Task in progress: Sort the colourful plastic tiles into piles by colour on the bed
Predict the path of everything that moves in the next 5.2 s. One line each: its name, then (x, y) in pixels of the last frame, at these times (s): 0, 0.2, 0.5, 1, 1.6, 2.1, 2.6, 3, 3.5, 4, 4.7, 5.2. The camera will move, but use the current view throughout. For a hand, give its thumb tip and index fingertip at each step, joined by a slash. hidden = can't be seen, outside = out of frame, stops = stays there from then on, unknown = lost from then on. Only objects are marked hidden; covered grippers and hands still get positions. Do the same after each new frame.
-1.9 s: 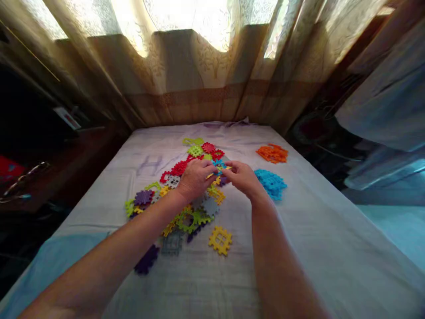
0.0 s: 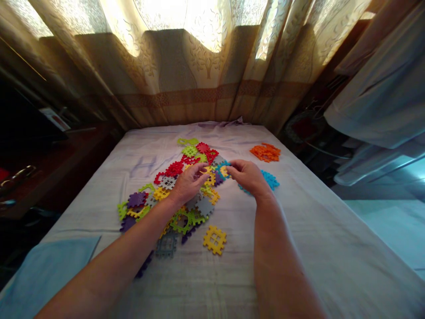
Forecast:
blue open-frame tile: (224, 170) (250, 168) hidden hidden hidden hidden hidden hidden hidden hidden hidden hidden
pile of blue tiles: (266, 181) (266, 181) (266, 181) (250, 179) (234, 151) (239, 154) stops
heap of mixed-colour tiles: (181, 197) (181, 197) (181, 197) (181, 197) (181, 197) (176, 196) (171, 200) (169, 201) (169, 206) (152, 216) (151, 233) (152, 232)
lime green tile: (188, 142) (188, 142) (188, 142) (188, 142) (188, 142) (188, 142) (188, 142) (184, 143) (176, 163) hidden hidden hidden
red open-frame tile: hidden hidden (175, 195) (175, 195) (175, 195) (175, 195) (175, 195) (175, 195) (175, 195) (175, 195) (175, 195) (173, 231)
left hand: (207, 175)/(208, 168) (191, 191)/(193, 184) (152, 221)/(157, 210) (142, 231)/(146, 220) (140, 229)/(144, 220) (139, 227)/(142, 218) (139, 225)/(142, 217) (134, 226)/(138, 216) (136, 225)/(140, 215) (136, 222)/(138, 211) (136, 223)/(137, 211) (174, 264)/(165, 236)
right hand: (227, 169)/(224, 170) (253, 165)/(251, 162) (269, 166)/(273, 164) (243, 184)/(257, 168) (230, 155)/(241, 144) (202, 148)/(205, 142) (177, 173)/(176, 169) (180, 144)/(186, 137) (172, 162)/(173, 161) (179, 170)/(178, 171) (204, 195)/(206, 180) (195, 230)/(197, 208)

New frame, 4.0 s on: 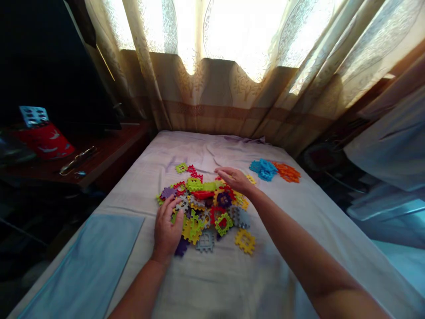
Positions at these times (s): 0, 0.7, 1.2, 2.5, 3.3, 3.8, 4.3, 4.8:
heap of mixed-colour tiles: (205, 206) (207, 220) stops
red open-frame tile: (216, 193) (216, 193) (214, 225) (230, 252) stops
solid grey tile: hidden hidden hidden (269, 218) (280, 228) (280, 228) hidden hidden
solid grey tile: hidden hidden hidden (234, 223) (234, 223) (234, 224) (258, 217) (282, 224)
left hand: (179, 210)/(180, 201) (181, 210)/(180, 200) (208, 254)/(205, 226) (186, 242)/(189, 230) stops
right hand: (217, 172)/(212, 173) (239, 198)/(238, 186) (227, 228)/(228, 209) (279, 220)/(273, 213) (248, 225)/(244, 215) (232, 230)/(234, 216) (264, 217)/(259, 213) (292, 221)/(289, 216)

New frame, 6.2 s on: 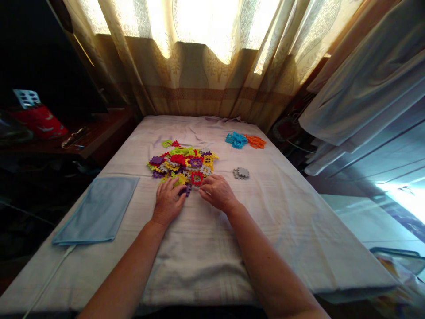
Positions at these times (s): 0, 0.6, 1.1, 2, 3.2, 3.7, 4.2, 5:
red open-frame tile: (197, 178) (197, 178) (197, 178) (194, 191) (198, 194) stops
grey window tile: (197, 189) (242, 167) (243, 171) (243, 171) hidden hidden hidden hidden
grey cut-out tile: hidden hidden hidden (193, 181) (241, 170) (238, 171) (242, 172) hidden
right hand: (199, 190)/(200, 194) (250, 169)/(246, 172) (254, 171)/(253, 171) (193, 193)/(192, 190) (243, 169)/(246, 166) (239, 170)/(238, 167) (205, 177)/(207, 168) (210, 171)/(212, 164)

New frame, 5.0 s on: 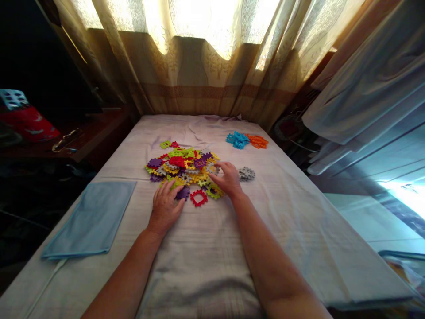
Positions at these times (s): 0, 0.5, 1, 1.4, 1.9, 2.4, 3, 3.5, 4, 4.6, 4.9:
grey open-frame tile: (213, 168) (243, 170) (244, 171) hidden hidden hidden hidden hidden hidden hidden hidden
solid grey tile: hidden hidden hidden (197, 175) (215, 161) (255, 167) (251, 171) (251, 171) hidden hidden hidden
grey cut-out tile: hidden hidden hidden hidden hidden hidden hidden (184, 179) (193, 176) (259, 171) (256, 177)
left hand: (181, 198)/(182, 186) (181, 198)/(182, 186) (182, 198)/(182, 187) (183, 198)/(184, 186) (182, 197)/(181, 186) (179, 196)/(177, 187) (174, 195)/(175, 190) (176, 194)/(176, 184) (173, 193)/(172, 183) stops
right hand: (211, 173)/(213, 166) (240, 169)/(247, 166) (203, 175)/(201, 171) (198, 175)/(197, 175) (225, 161)/(222, 162) (264, 168)/(261, 169) (224, 168)/(220, 166) (187, 188)/(183, 182) (195, 178)/(193, 178) (267, 170)/(261, 168) (259, 171)/(256, 169)

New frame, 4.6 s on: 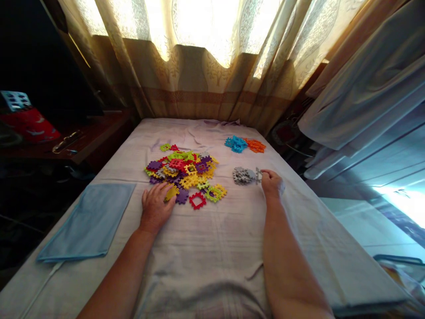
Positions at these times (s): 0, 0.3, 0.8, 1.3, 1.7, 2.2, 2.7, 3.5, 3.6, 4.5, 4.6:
grey cut-out tile: (258, 175) (254, 181) (253, 184) (253, 184) (253, 184) (253, 184) (253, 184) hidden hidden hidden hidden
grey open-frame tile: hidden hidden hidden hidden hidden hidden (178, 168) (230, 157) (242, 160) (241, 173) hidden
left hand: (172, 196)/(172, 187) (172, 195)/(171, 187) (159, 188)/(160, 181) (160, 187)/(161, 180) (160, 188)/(161, 180) (160, 187)/(161, 181) (161, 187)/(162, 181) (161, 187)/(162, 181) (162, 188)/(162, 181) (156, 186)/(156, 179) (154, 186)/(154, 177)
right hand: (265, 174)/(260, 172) (257, 175)/(255, 173) (178, 177)/(174, 168) (179, 177)/(183, 168) (183, 172)/(183, 169) (182, 166)/(181, 165) (180, 174)/(181, 169) (235, 158)/(233, 157) (248, 161)/(245, 160) (163, 173)/(163, 161) (160, 176)/(161, 166)

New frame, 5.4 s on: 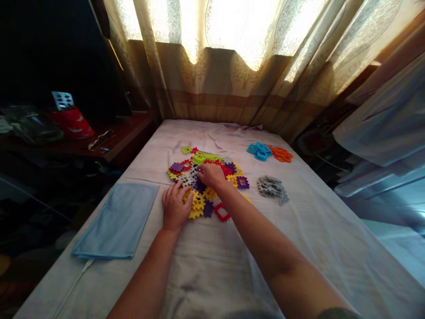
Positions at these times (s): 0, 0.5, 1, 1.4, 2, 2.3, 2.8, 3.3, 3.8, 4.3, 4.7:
grey window tile: (194, 173) (196, 173) (252, 173) (271, 182) hidden hidden hidden hidden hidden hidden hidden
grey cut-out tile: (186, 180) (186, 180) (186, 180) (186, 180) (186, 180) (186, 180) (189, 171) (273, 179) (272, 182) (270, 184) hidden
left hand: (190, 194)/(190, 187) (190, 195)/(191, 189) (191, 193)/(191, 189) (192, 194)/(191, 190) (192, 194)/(194, 192) (181, 187)/(183, 185) (170, 186)/(172, 181) (174, 187)/(174, 182) (174, 187)/(174, 182) (174, 187)/(176, 183) (175, 188)/(178, 183)
right hand: (200, 172)/(198, 172) (199, 170)/(196, 168) (256, 169)/(255, 167) (276, 181)/(273, 182) (239, 175)/(234, 174) (194, 179)/(194, 176) (184, 177)/(187, 167) (268, 182)/(274, 174) (257, 177)/(258, 172) (191, 171)/(191, 162) (197, 168)/(196, 164)

